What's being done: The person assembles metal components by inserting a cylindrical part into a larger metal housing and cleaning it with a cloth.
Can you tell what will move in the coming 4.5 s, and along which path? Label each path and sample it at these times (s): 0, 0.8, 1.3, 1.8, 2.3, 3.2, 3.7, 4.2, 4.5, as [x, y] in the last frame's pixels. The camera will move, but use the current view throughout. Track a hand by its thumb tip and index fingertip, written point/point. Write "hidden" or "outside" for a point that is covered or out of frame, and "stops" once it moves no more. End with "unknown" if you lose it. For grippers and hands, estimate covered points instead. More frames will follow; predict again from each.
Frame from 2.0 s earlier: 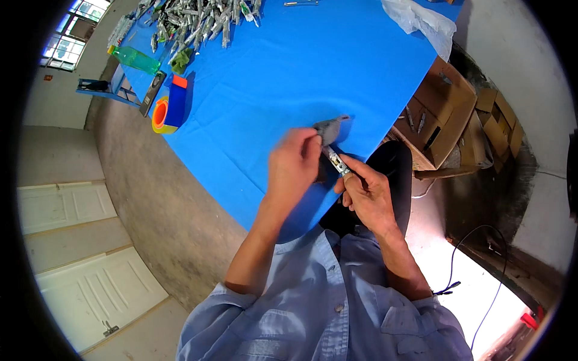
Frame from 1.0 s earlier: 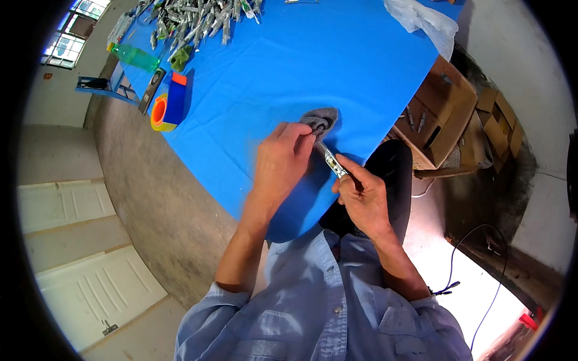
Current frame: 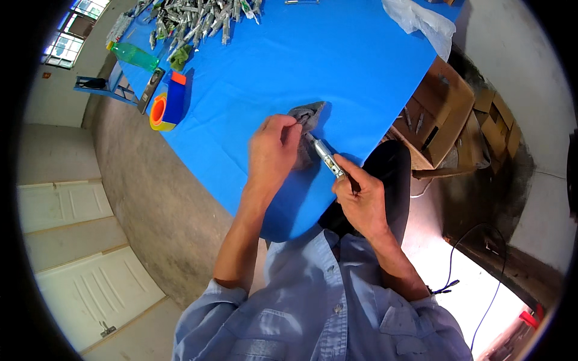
gray cleaning cloth: [305, 125] [317, 124] [316, 125] [301, 129] [320, 130] [314, 126] [315, 127] [330, 133] [332, 129]
silver metal housing assembly: [328, 158] [330, 161] [324, 161] [325, 156] [329, 161] [328, 159] [332, 160] [342, 158] [338, 154]
left hand: [298, 126]/[294, 123] [310, 136]/[306, 131] [305, 132]/[302, 127] [293, 123]/[290, 118] [310, 132]/[303, 131] [304, 124]/[303, 120] [306, 136]/[305, 130] [322, 144]/[320, 138] [322, 134]/[319, 129]
right hand: [342, 180]/[337, 161] [338, 180]/[338, 160] [334, 181]/[333, 158] [339, 179]/[337, 159] [339, 178]/[336, 158] [340, 176]/[338, 157] [343, 174]/[340, 157] [347, 166]/[342, 156] [341, 167]/[341, 154]

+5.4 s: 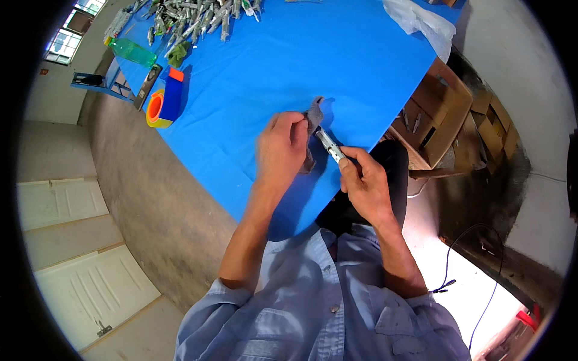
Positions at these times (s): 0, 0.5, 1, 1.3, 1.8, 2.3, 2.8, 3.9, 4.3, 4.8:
gray cleaning cloth: [312, 124] [331, 130] [330, 130] [307, 127] [322, 120] [320, 127] [326, 130] [302, 152] [416, 152] [261, 134]
silver metal housing assembly: [333, 151] [336, 152] [335, 154] [331, 150] [333, 152] [338, 152] [341, 153] [351, 146] [436, 151] [386, 160]
left hand: [308, 122]/[304, 118] [321, 132]/[317, 129] [320, 135]/[318, 131] [299, 117]/[296, 114] [311, 119]/[309, 116] [314, 136]/[311, 134] [320, 146]/[319, 141] [292, 140]/[290, 134] [398, 152]/[396, 148] [257, 135]/[254, 119]
right hand: [341, 163]/[340, 154] [341, 163]/[343, 153] [340, 165]/[340, 156] [340, 164]/[341, 156] [341, 165]/[340, 157] [345, 163]/[341, 158] [350, 157]/[341, 161] [370, 159]/[354, 160] [440, 170]/[427, 160] [403, 179]/[389, 177]

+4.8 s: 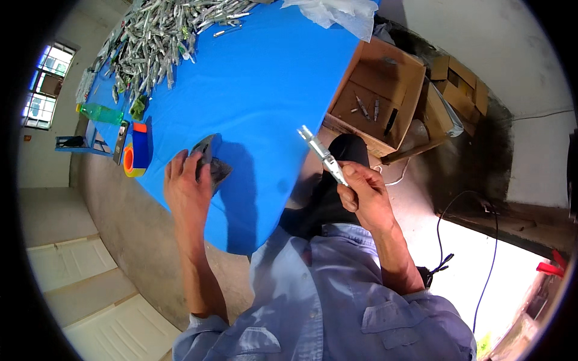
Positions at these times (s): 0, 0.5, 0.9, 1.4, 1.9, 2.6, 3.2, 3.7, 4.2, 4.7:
silver metal housing assembly: [324, 155] [288, 194] [279, 205] [294, 217] [292, 217] [315, 214] [300, 215] [301, 212] [299, 208] [293, 204]
left hand: [206, 165]/[201, 153] [286, 210]/[277, 203] [285, 216]/[292, 227] [300, 226]/[315, 228] [298, 225]/[313, 225] [293, 219]/[295, 216] [283, 179]/[289, 188] [280, 178]/[284, 182] [278, 173]/[278, 185] [264, 169]/[269, 181]
right hand: [346, 168]/[332, 170] [320, 183]/[307, 186] [282, 204]/[279, 209] [294, 206]/[290, 223] [291, 208]/[289, 224] [315, 203]/[306, 220] [299, 199]/[292, 212] [303, 191]/[290, 208] [297, 189]/[285, 200] [299, 200]/[285, 201]

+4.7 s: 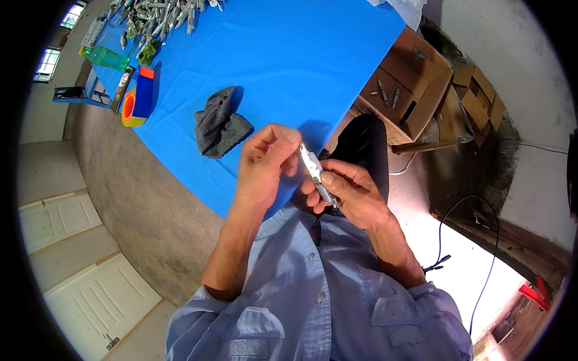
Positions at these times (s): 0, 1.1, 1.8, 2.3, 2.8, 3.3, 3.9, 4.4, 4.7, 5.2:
gray cleaning cloth: [220, 125] [220, 125] [224, 119] [225, 126] [325, 153] [323, 171] [328, 182] [366, 202] [316, 198] [344, 228]
silver metal housing assembly: [317, 177] [319, 172] [330, 159] [332, 156] [325, 168] [349, 185] [355, 214] [358, 194] [339, 230] [332, 212]
left hand: [293, 132]/[295, 146] [291, 129]/[304, 137] [230, 132]/[221, 119] [217, 131]/[212, 117] [318, 168]/[312, 156] [323, 198]/[314, 190] [338, 216]/[321, 207] [357, 226]/[358, 225] [317, 210]/[305, 208] [335, 256]/[339, 255]
right hand: [324, 173]/[306, 172] [324, 169]/[310, 166] [326, 156]/[329, 151] [336, 147]/[331, 149] [333, 157]/[323, 150] [359, 168]/[343, 159] [368, 203]/[348, 189] [371, 197]/[355, 190] [353, 212]/[331, 208] [346, 211]/[323, 202]

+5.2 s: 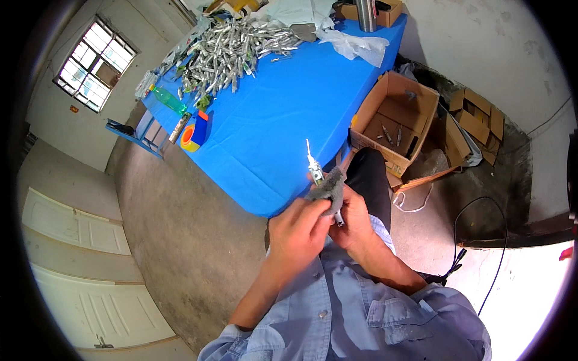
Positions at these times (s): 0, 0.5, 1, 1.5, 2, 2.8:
gray cleaning cloth: [329, 190] [305, 179] [308, 174] [333, 196] [310, 167] [307, 175]
silver metal housing assembly: [321, 182] [325, 196] [320, 198] [320, 183] [318, 200] [317, 206]
left hand: [322, 210]/[321, 202] [300, 192]/[293, 187] [304, 188]/[301, 180] [324, 212]/[324, 206] [300, 179]/[296, 173] [300, 186]/[295, 180]
right hand: [330, 180]/[314, 176] [326, 178]/[316, 178] [323, 181]/[309, 182] [329, 175]/[312, 175] [322, 183]/[307, 180] [319, 186]/[308, 187]

